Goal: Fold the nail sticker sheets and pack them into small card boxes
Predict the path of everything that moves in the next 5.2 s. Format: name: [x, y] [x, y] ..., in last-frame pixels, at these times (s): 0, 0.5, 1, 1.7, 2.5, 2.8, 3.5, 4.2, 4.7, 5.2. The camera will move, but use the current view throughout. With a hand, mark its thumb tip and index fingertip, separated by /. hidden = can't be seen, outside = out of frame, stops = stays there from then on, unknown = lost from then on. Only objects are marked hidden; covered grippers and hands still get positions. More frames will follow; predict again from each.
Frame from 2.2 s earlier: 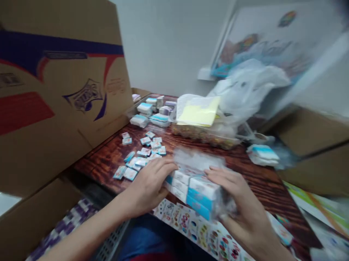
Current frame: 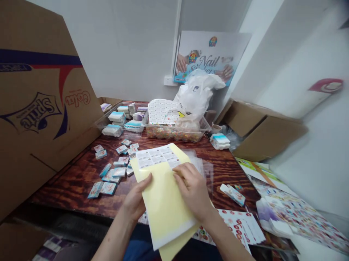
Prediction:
yellow label backing sheets: [165, 197] [157, 188] [161, 186] [157, 192] [157, 193] [155, 194] [149, 185] [154, 194] stops
small white printed label: [173, 162] [168, 157] [170, 156] [168, 161] [166, 162] [166, 163] [160, 164] [165, 164] [169, 167] [166, 166]
left hand: [154, 176]/[163, 173] [152, 174]/[159, 170] [155, 175]/[162, 170] [152, 182]/[161, 175] [151, 182]/[161, 178] [150, 182]/[160, 179] [147, 182]/[162, 178] [148, 183]/[157, 177] stops
right hand: [178, 173]/[173, 174] [173, 171]/[168, 172] [176, 168]/[170, 172] [174, 174]/[169, 177] [174, 175]/[169, 179] [173, 175]/[167, 179] [166, 177]/[166, 179] [170, 175]/[166, 178] stops

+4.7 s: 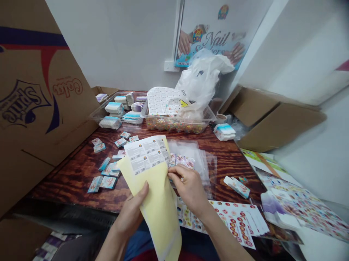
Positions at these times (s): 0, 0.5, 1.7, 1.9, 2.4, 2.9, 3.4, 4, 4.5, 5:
yellow label backing sheets: [154, 192] [153, 191] [157, 102] [159, 103] stops
small white printed label: [171, 162] [167, 161] [198, 148] [194, 151] [165, 162] [168, 169] [171, 165] [173, 165] [172, 168] [169, 171]
left hand: [150, 183]/[157, 176] [149, 182]/[158, 175] [144, 91]/[149, 94] [148, 101]/[145, 102] [167, 158]/[161, 164] [163, 173]/[163, 174] [166, 160]/[162, 169] [168, 158]/[167, 161] [169, 160]/[166, 157] [170, 178]/[172, 163]
right hand: [172, 172]/[166, 176] [172, 170]/[165, 174] [202, 152]/[202, 156] [197, 152]/[196, 155] [170, 164]/[166, 165] [175, 164]/[175, 170] [178, 163]/[177, 168] [180, 163]/[178, 166] [178, 164]/[177, 167] [167, 174]/[170, 161]

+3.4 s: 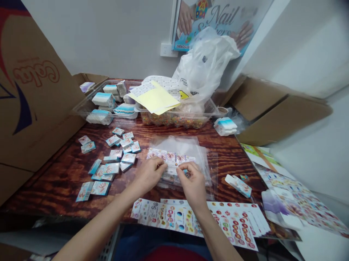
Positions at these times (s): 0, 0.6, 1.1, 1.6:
left hand: [166, 164]/[162, 173] [167, 160]/[166, 163] [168, 162]/[165, 158] [170, 182]/[171, 164]
right hand: [180, 168]/[178, 173] [180, 165]/[178, 169] [178, 165]/[177, 169] [166, 178]/[169, 163]

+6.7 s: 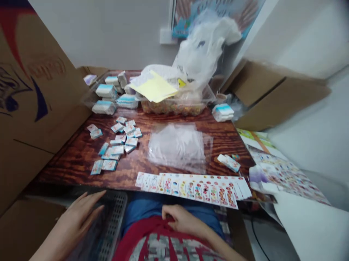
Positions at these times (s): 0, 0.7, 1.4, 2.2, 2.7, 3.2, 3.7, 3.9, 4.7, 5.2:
stack of clear plastic bags: [178, 147] [178, 147] [178, 147] [178, 147] [178, 147] [174, 143] [171, 144] [173, 147] [178, 146] [178, 146]
right hand: [170, 231]/[165, 227] [230, 185]/[229, 183] [235, 191]/[237, 185] unknown

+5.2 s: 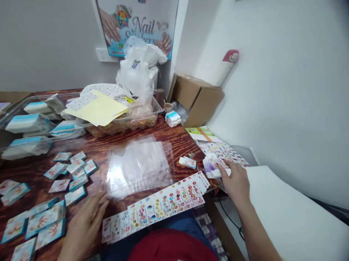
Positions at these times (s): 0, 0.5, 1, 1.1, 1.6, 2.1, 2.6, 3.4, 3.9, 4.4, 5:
stack of clear plastic bags: [139, 167] [139, 167] [139, 167] [139, 167] [139, 167] [139, 167] [139, 167] [148, 158] [170, 138] stops
stack of flat purple card boxes: [213, 166] [209, 165] [177, 174] [157, 188] [139, 204] [118, 206] [87, 211] [86, 217] [105, 199] [121, 183] [154, 146]
flat blue and white card box: [188, 162] [188, 162] [188, 162] [188, 162] [183, 163] [160, 169] [114, 200] stops
bundle of flat blue card boxes: [173, 118] [173, 118] [173, 118] [173, 118] [173, 118] [173, 118] [173, 118] [173, 118] [171, 118] [173, 123] [171, 142]
left hand: [108, 205]/[107, 195] [115, 213]/[114, 201] [147, 194]/[146, 180] [151, 191]/[147, 177] [139, 203]/[137, 194] [111, 207]/[114, 197] [81, 212]/[84, 205] [81, 215]/[84, 207] unknown
right hand: [219, 164]/[221, 161] [205, 165]/[210, 161] [178, 173]/[179, 166] [158, 185]/[159, 175] [190, 166]/[188, 159] [159, 175]/[160, 166] [117, 196]/[115, 186] [156, 144]/[157, 143] [171, 118]/[176, 114] [171, 129]/[178, 118] [169, 148]/[172, 136]

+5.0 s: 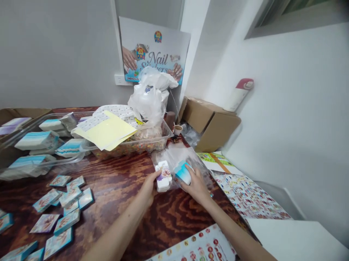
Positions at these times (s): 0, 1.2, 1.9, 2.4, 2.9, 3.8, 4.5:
stack of flat purple card boxes: [164, 176] outside outside outside outside outside outside
left hand: [161, 171]/[165, 173] outside/[73, 260] outside outside outside outside outside
right hand: [181, 180]/[185, 165] [121, 259]/[119, 255] outside outside outside outside outside

